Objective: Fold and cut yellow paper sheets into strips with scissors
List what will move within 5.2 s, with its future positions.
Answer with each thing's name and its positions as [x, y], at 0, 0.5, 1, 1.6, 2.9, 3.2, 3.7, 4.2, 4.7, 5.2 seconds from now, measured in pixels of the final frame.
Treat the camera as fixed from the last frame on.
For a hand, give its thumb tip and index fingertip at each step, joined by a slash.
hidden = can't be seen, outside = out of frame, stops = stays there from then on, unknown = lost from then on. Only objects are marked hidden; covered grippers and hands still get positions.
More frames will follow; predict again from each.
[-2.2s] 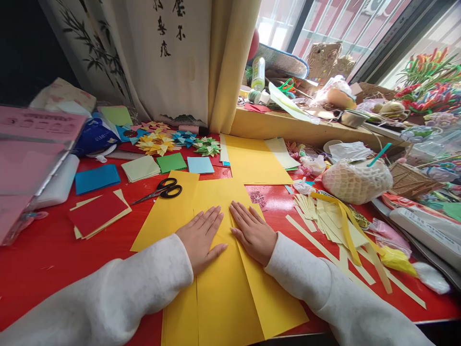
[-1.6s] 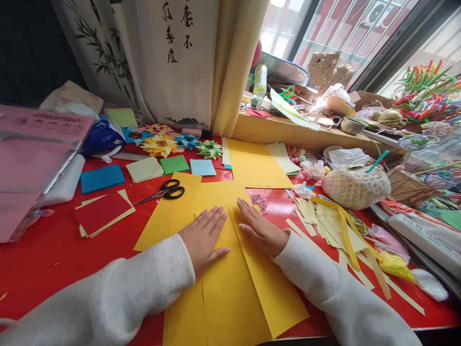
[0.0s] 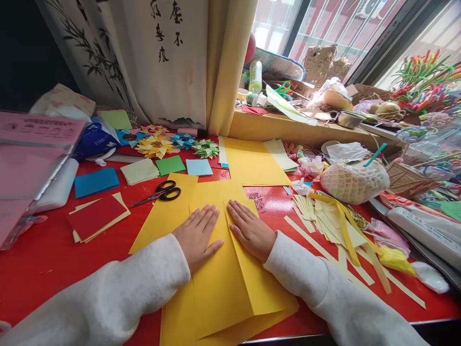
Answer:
creased yellow paper sheet: [222, 259] [221, 262] [224, 263] [221, 255] [219, 251] [219, 248] [222, 246] [219, 243] stops
left hand: [224, 242]/[220, 212] [227, 256]/[221, 218] [230, 256]/[223, 218] [229, 256]/[225, 220] [230, 257]/[224, 218] [229, 253]/[223, 216] [231, 253]/[224, 216] [232, 260]/[228, 222] [230, 254]/[227, 217] [232, 252]/[226, 217]

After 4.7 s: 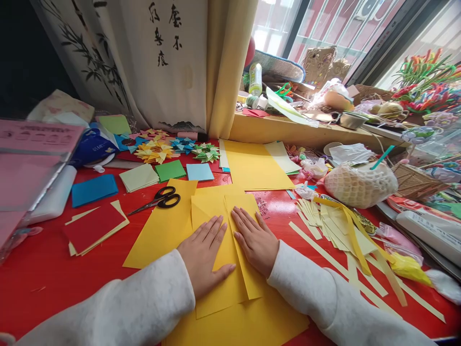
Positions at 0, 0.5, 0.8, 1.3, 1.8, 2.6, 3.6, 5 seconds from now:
creased yellow paper sheet: [221, 250] [222, 251] [217, 245] [218, 245] [219, 244] [218, 244] [216, 241] [217, 239]

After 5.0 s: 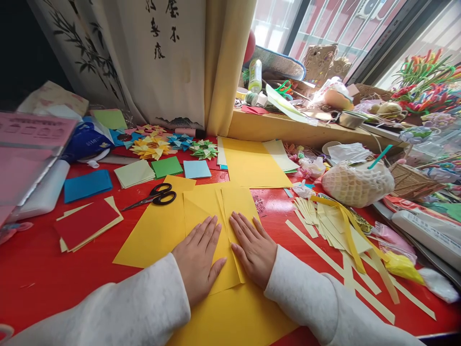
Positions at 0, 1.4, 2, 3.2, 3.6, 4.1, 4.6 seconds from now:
creased yellow paper sheet: [213, 236] [212, 230] [210, 229] [209, 226] [210, 226] [207, 225] [206, 224]
left hand: [227, 257]/[223, 226] [227, 254]/[227, 226] [227, 257]/[225, 229] [226, 251]/[225, 225] [226, 254]/[225, 226] [225, 254]/[224, 228] [222, 277]/[232, 264]

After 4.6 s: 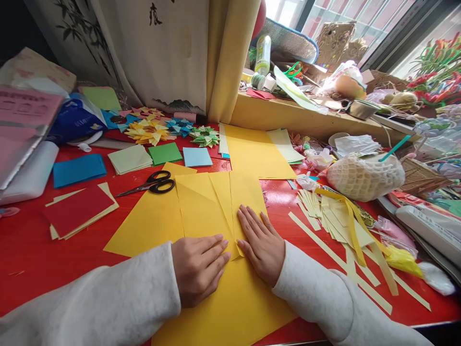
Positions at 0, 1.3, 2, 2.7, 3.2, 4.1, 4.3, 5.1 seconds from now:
creased yellow paper sheet: [206, 214] [215, 205] [210, 206] stops
left hand: [223, 268]/[233, 256] [222, 254]/[232, 246] [227, 246]/[228, 248] [225, 248]/[230, 250] [223, 238]/[226, 213] unknown
right hand: [239, 240]/[239, 213] [249, 246]/[237, 241] [242, 251]/[232, 247] [239, 252]/[233, 255] [236, 244]/[237, 214] [231, 247]/[232, 213] stops

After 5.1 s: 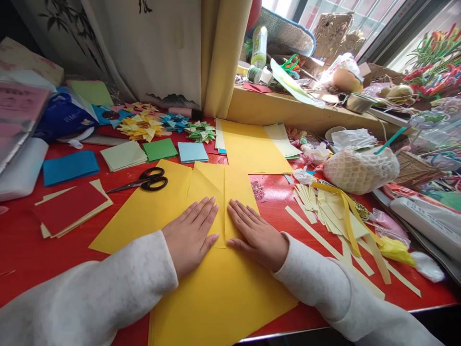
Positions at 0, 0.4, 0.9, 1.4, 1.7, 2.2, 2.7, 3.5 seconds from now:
creased yellow paper sheet: [208, 202] [209, 203] [205, 211] [205, 221] [204, 221] [203, 222] [211, 222] [221, 239]
yellow paper half-sheet: [143, 211] [143, 211] [143, 211] [143, 211] [162, 184] [204, 218] hidden hidden
yellow paper half-sheet: [243, 202] [244, 204] [246, 210] [243, 217] [242, 219] [245, 224] [243, 226] hidden
left hand: [217, 236]/[219, 208] [217, 237]/[220, 210] [212, 244]/[210, 207] [199, 221]/[200, 197] [167, 198]/[174, 187] [201, 210]/[205, 191] [220, 228]/[211, 200] [205, 207]/[205, 196]
right hand: [227, 243]/[228, 208] [230, 245]/[229, 208] [233, 244]/[230, 210] [232, 242]/[226, 211] [246, 218]/[237, 203] [238, 225]/[228, 209] [233, 226]/[234, 192] [243, 213]/[236, 195]

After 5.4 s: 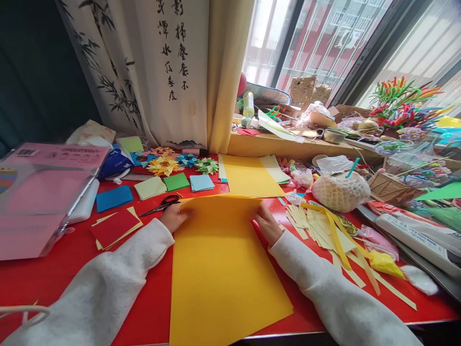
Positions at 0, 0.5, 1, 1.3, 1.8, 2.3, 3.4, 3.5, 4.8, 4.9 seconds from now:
creased yellow paper sheet: [220, 204] [163, 166] [147, 178] [143, 182] stops
wide yellow paper strip: hidden hidden hidden hidden hidden hidden [237, 172] [237, 172] [218, 170] [224, 178]
left hand: [198, 212]/[201, 206] [155, 181]/[152, 177] [139, 182]/[117, 173] [172, 204]/[175, 193] [171, 204]/[176, 198] [194, 219]/[196, 207] stops
right hand: [252, 211]/[249, 196] [248, 214]/[246, 206] [245, 218]/[244, 209] [243, 221]/[240, 210] unknown

